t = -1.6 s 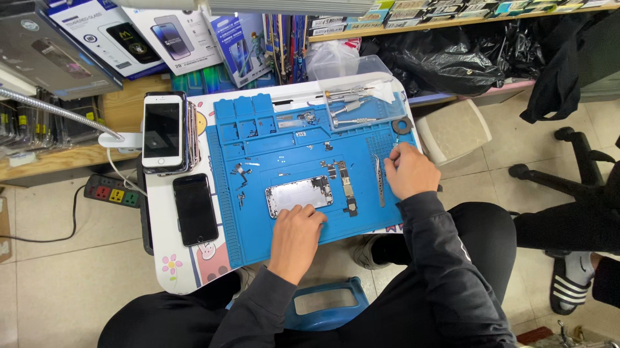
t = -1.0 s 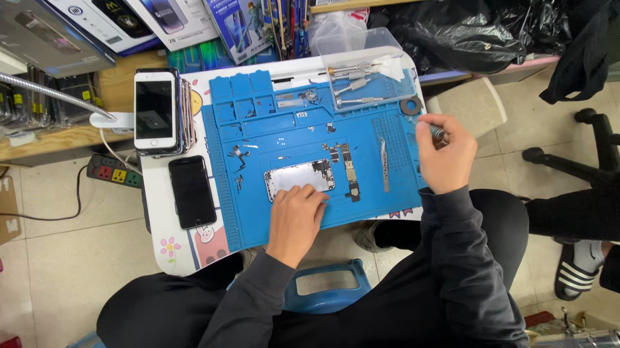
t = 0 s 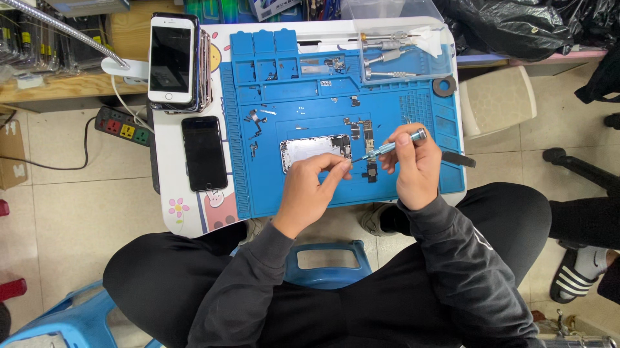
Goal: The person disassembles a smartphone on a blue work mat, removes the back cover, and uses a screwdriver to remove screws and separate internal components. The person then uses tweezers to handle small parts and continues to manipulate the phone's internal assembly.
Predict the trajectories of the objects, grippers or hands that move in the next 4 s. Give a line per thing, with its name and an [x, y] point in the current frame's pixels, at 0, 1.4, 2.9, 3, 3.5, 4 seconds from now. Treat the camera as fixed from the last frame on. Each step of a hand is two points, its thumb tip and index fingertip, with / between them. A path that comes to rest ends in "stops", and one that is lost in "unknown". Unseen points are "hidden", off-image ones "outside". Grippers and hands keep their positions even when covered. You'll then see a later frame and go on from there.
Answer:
light blue precision screwdriver: [389, 147] [400, 143] [405, 172] stops
left hand: [347, 162]/[352, 170] [329, 185]/[323, 192] [346, 169]/[353, 170] stops
right hand: [406, 134]/[392, 142] [419, 129]/[404, 139] [384, 164]/[388, 167] stops

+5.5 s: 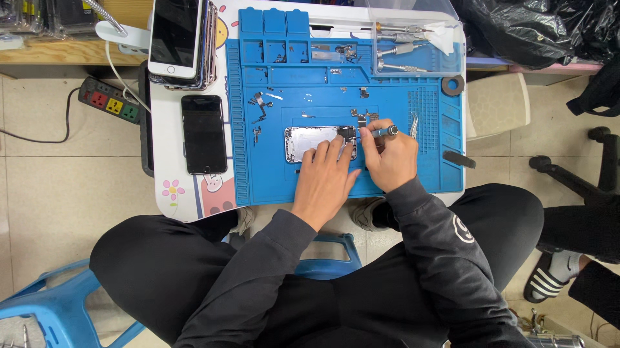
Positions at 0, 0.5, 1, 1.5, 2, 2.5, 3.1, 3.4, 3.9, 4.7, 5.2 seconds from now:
light blue precision screwdriver: [380, 132] [378, 133] [378, 131] [372, 124] [364, 124] [364, 121] [363, 118] [358, 124] [356, 129] [365, 126] [366, 127]
right hand: [364, 130]/[368, 134] [362, 130]/[366, 134] [362, 131]/[366, 132] [358, 129]/[371, 103] [363, 124]/[361, 122] [363, 116]/[357, 112] [359, 108]/[355, 105] [360, 130]/[357, 123] [361, 127]/[363, 126] [365, 126]/[361, 118] [365, 129]/[361, 121]

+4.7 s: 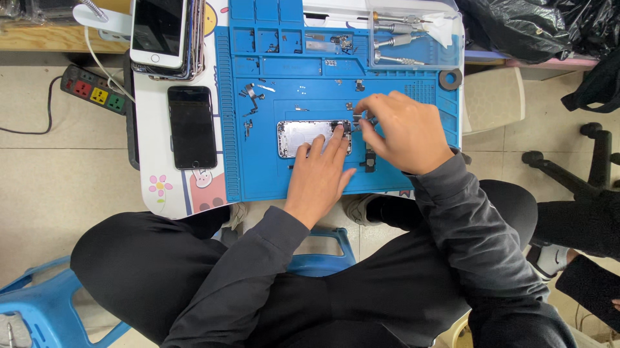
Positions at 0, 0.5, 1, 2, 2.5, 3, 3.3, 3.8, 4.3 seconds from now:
light blue precision screwdriver: [363, 120] [364, 122] [364, 121] [364, 122] [362, 123] [350, 121] stops

